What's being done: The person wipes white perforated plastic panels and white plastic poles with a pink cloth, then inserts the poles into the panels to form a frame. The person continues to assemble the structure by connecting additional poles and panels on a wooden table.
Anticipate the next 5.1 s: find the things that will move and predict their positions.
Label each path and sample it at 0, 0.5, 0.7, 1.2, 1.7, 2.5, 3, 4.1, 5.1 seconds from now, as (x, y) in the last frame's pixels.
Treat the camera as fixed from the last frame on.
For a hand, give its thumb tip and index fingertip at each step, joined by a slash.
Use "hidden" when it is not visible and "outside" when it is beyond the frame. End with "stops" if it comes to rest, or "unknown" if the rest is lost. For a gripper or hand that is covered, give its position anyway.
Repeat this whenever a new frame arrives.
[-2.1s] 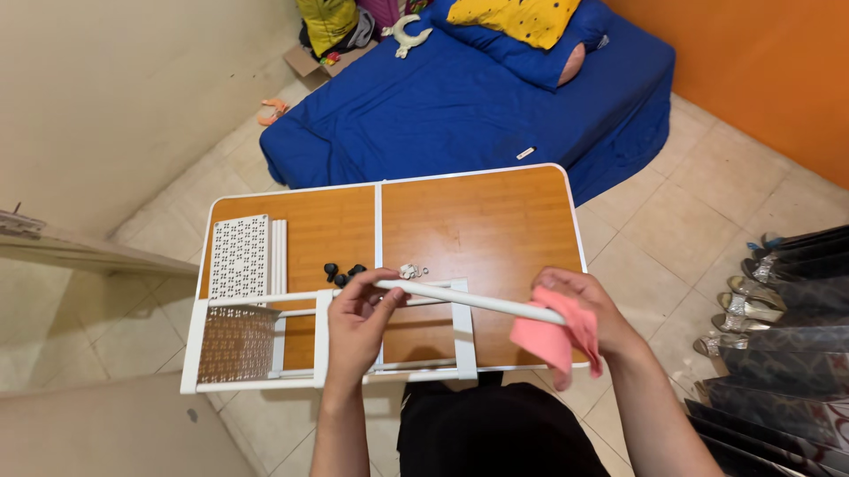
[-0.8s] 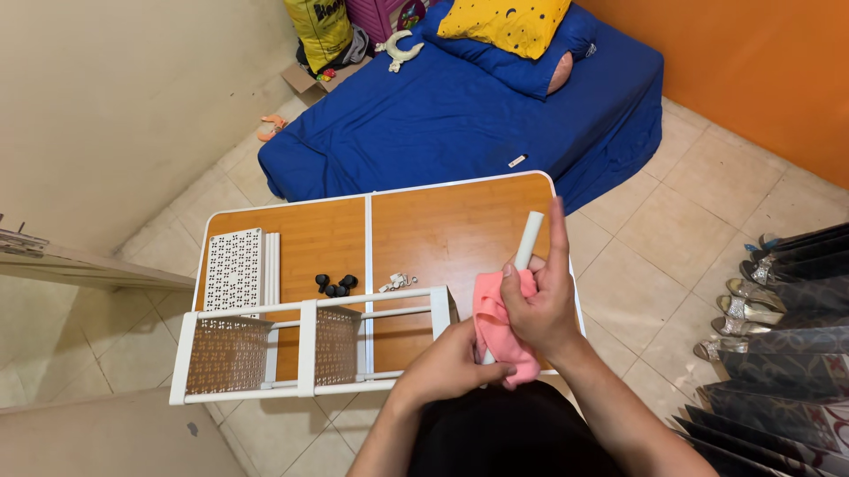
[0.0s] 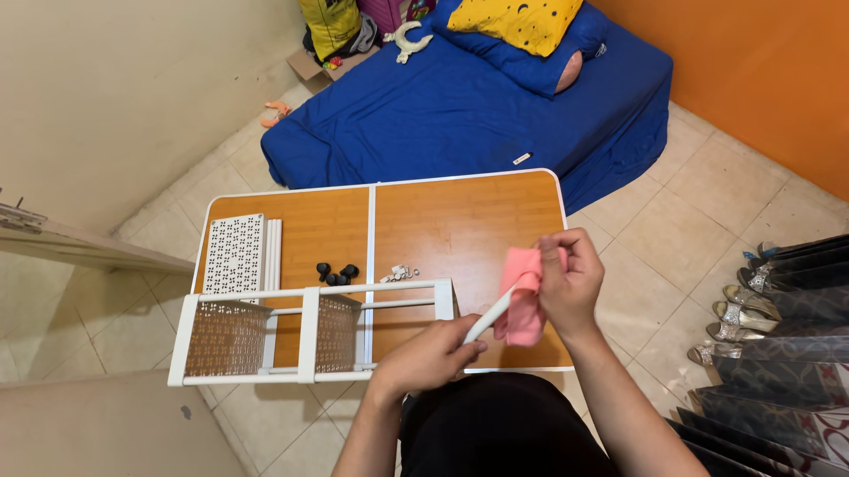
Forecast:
pink cloth: (524, 294) (509, 285) (503, 289) (489, 268) stops
white plastic pole: (501, 305) (449, 289) (451, 290) (462, 300) (525, 290) (522, 277) stops
left hand: (481, 346)/(488, 333) (456, 287)/(467, 286) (460, 291)/(466, 286) (473, 315)/(483, 306) (456, 295)/(451, 268) (459, 293)/(439, 252) (458, 295)/(442, 255) (460, 291)/(433, 253) (460, 294)/(435, 253)
right hand: (546, 240)/(546, 248) (518, 284)/(522, 264) (512, 282)/(517, 265) (457, 309)/(451, 291) (484, 289)/(477, 277) (481, 285)/(471, 274) (482, 284)/(470, 275) (467, 285)/(468, 278) (468, 287)/(469, 280)

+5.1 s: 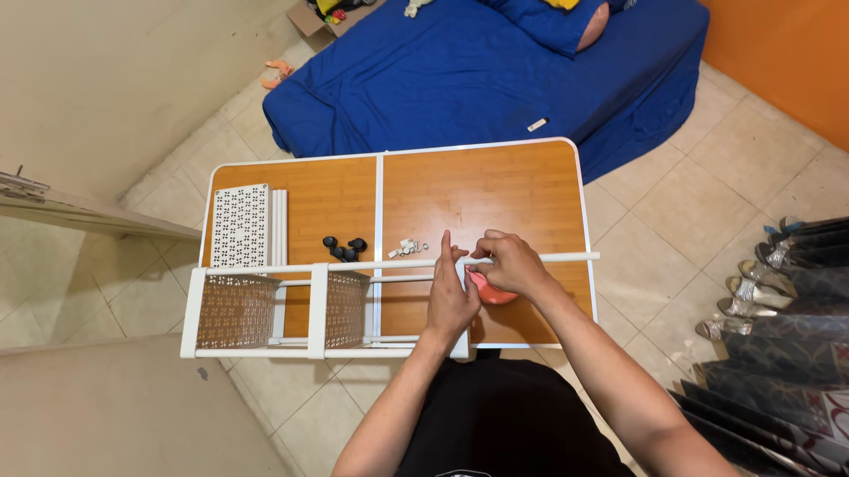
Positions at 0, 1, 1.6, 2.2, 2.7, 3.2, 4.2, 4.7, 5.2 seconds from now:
white plastic pole: (284, 227) (284, 227) (284, 227) (284, 227) (284, 227) (284, 227) (288, 214) (299, 224) (300, 195)
left hand: (468, 275)/(443, 233) (462, 277)/(441, 237) (462, 280)/(445, 242) (459, 280)/(455, 253) (381, 264)/(384, 254) (276, 255)/(279, 247) (299, 251)/(297, 251) (302, 260)/(300, 254) (295, 211)/(299, 199)
right hand: (477, 267)/(479, 260) (478, 271)/(474, 264) (476, 275)/(475, 266) (463, 275)/(466, 258) (410, 271)/(409, 254) (287, 272)/(283, 256) (267, 245)/(273, 239) (267, 246)/(273, 240) (273, 240)/(273, 233)

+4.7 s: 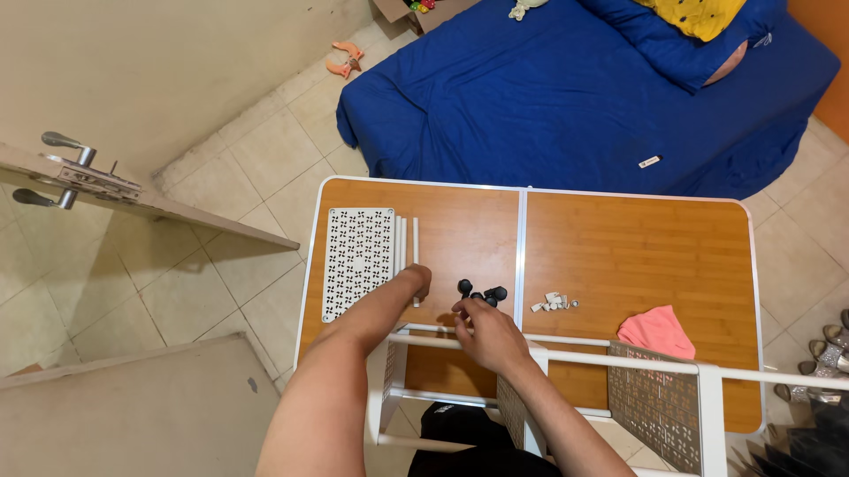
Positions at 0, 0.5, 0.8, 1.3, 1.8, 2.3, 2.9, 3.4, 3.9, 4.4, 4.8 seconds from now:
white plastic pole: (417, 258) (455, 241) (532, 250) (690, 412) outside outside outside outside outside outside outside
left hand: (419, 302)/(415, 293) (450, 262)/(453, 247) (507, 291)/(504, 273) (626, 411)/(635, 371) (738, 468)/(728, 437) outside/(736, 447) outside/(730, 442) outside/(720, 440) outside/(718, 440) outside/(721, 441) outside/(726, 442)
right hand: (458, 321)/(457, 310) (466, 314)/(461, 303) (516, 307)/(511, 298) (646, 427)/(652, 408) outside/(766, 465) outside outside outside outside outside outside

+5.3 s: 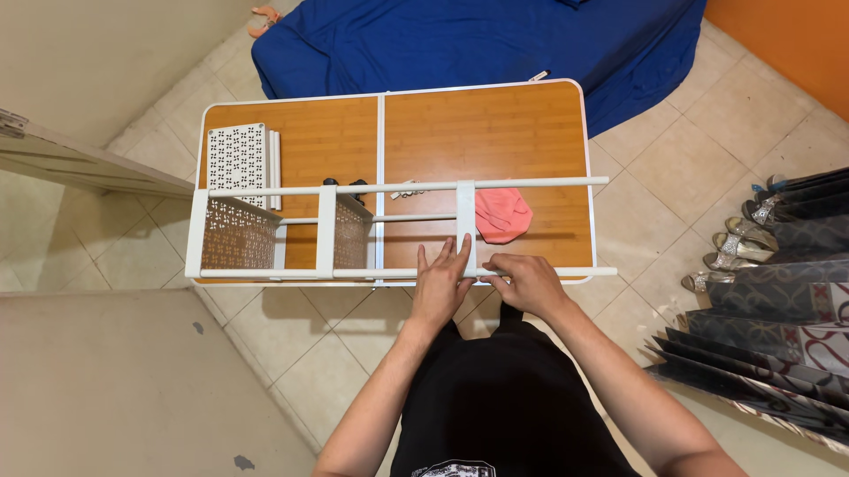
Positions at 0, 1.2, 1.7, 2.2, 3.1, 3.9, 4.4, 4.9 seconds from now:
pink cloth: (503, 215) (503, 215) (503, 215) (503, 215) (499, 207) (497, 207) (548, 213) (443, 160)
left hand: (474, 282)/(467, 234) (474, 282)/(467, 235) (472, 284)/(466, 239) (473, 286)/(468, 240) (512, 243)/(509, 231) (501, 239)/(493, 217) (538, 220)/(529, 202) (428, 150)/(421, 133)
right hand: (486, 280)/(490, 269) (489, 278)/(497, 269) (483, 281)/(494, 274) (484, 260)/(479, 258) (516, 241)/(511, 221) (522, 225)/(499, 210) (547, 204)/(540, 195) (438, 166)/(434, 143)

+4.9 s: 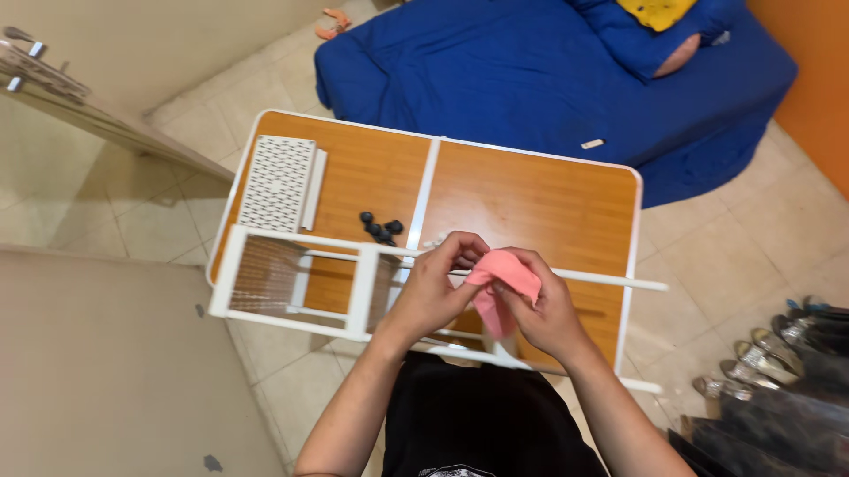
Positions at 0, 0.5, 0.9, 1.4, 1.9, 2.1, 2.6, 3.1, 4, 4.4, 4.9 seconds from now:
pink cloth: (503, 281) (340, 244) (298, 204) (301, 202) (293, 182) (309, 182) (351, 198) (444, 242) (542, 293) (484, 330) (340, 378)
white plastic pole: (316, 189) (316, 189) (316, 189) (328, 188) (337, 192) (328, 181) (340, 183) (417, 268) (500, 315) (465, 325) (336, 362)
left hand: (491, 274)/(487, 251) (312, 202)/(328, 189) (307, 197)/(313, 188) (331, 222)/(329, 218) (335, 228)/(338, 220) (325, 199)/(326, 188) (298, 212)/(311, 201) (375, 294)/(384, 305) (448, 347)/(456, 376) (421, 362)/(438, 373) (300, 360)/(317, 348)
right hand: (496, 283)/(495, 256) (353, 230)/(355, 216) (318, 202)/(309, 172) (311, 201)/(306, 188) (304, 195)/(303, 179) (327, 184)/(326, 166) (415, 203)/(378, 182) (457, 226)/(446, 225) (558, 275)/(524, 273) (468, 326)/(449, 325) (342, 381)/(333, 371)

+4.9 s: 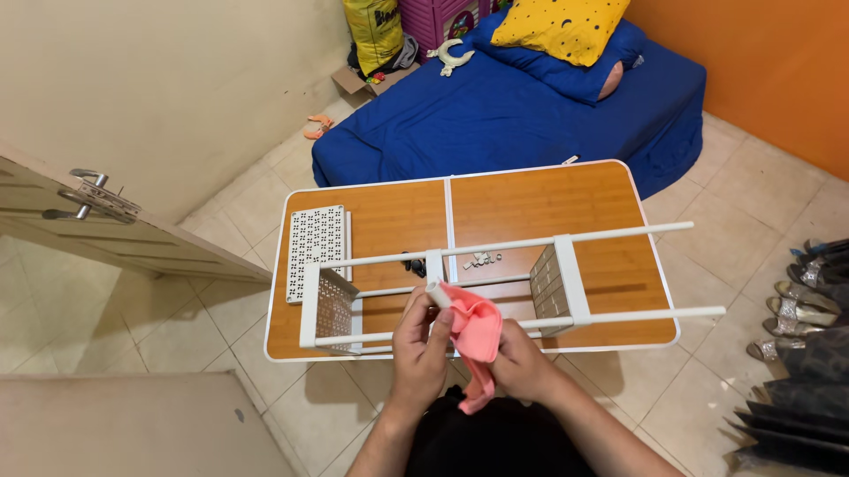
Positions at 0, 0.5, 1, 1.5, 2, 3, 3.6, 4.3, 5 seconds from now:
pink cloth: (474, 338) (450, 368) (482, 328) (448, 366) (475, 368) (453, 370) (452, 379) (456, 331) (576, 284)
white plastic pole: (464, 325) (425, 344) (406, 346) (453, 360) (380, 333) (468, 398) (432, 356) (466, 394) (567, 366)
left hand: (447, 313)/(455, 303) (364, 311)/(381, 299) (353, 319)/(364, 303) (407, 331)/(409, 313) (280, 313)/(284, 291) (428, 363)/(429, 340) (394, 326)/(402, 306) (467, 367)/(473, 349) (384, 276)/(382, 269)
right hand: (473, 345)/(459, 342) (444, 368)/(419, 342) (470, 331)/(455, 334) (447, 367)/(435, 367) (474, 360)/(461, 357) (449, 379)/(434, 356) (448, 380)/(443, 388) (450, 334)/(442, 296) (570, 288)/(561, 284)

